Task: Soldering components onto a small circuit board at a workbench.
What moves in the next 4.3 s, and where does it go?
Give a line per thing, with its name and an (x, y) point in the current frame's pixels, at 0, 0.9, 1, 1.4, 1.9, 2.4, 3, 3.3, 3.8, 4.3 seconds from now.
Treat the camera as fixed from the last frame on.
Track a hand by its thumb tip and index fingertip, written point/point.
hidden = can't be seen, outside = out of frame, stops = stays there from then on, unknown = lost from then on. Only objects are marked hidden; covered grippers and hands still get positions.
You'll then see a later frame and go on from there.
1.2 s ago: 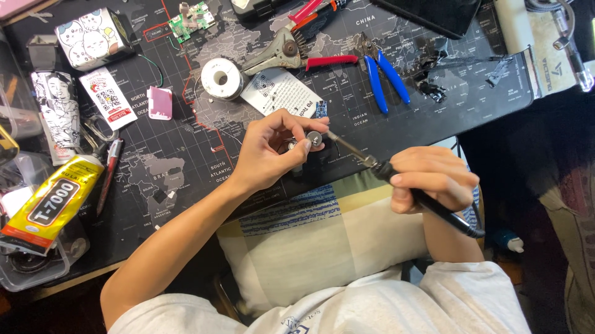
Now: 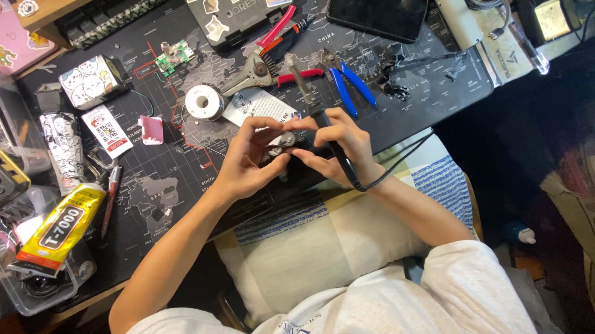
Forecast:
black soldering iron: (324, 125) (325, 128) (325, 128) (326, 128) (327, 131) (326, 130) (325, 130) (325, 129) (320, 123) (295, 130)
dark cylindrical battery cell: (279, 156) (263, 150) (266, 152) (266, 153) (266, 153) (268, 152) (272, 151) (273, 144) (282, 159) (277, 173)
dark cylindrical battery cell: (292, 140) (299, 142) (299, 141) (299, 141) (301, 145) (300, 141) (300, 142) (299, 142) (294, 143) (290, 166)
left hand: (291, 158)/(281, 126) (283, 161)/(280, 138) (284, 161)/(280, 139) (285, 158)/(280, 140) (286, 157)/(283, 140) (283, 152)/(289, 145) (289, 152)/(289, 137) (287, 150)/(284, 128) (284, 155)/(284, 120) (275, 173)/(278, 127)
right hand: (295, 147)/(318, 144) (297, 148)/(319, 148) (297, 147)/(319, 146) (297, 149)/(318, 147) (299, 152)/(319, 151) (302, 148)/(318, 148) (300, 149)/(318, 148) (300, 148)/(318, 148) (297, 145)/(311, 141) (286, 152)/(286, 151)

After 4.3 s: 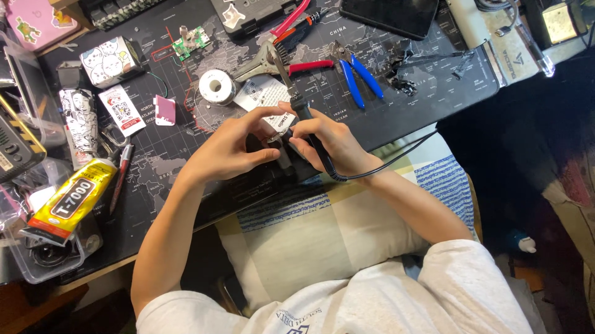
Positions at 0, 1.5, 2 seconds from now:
black soldering iron: (303, 113) (581, 76) outside
left hand: (281, 155)/(286, 111) (264, 137)/(257, 119) (203, 144)/(203, 148)
right hand: (292, 135)/(293, 134) (574, 84)/(557, 74) outside

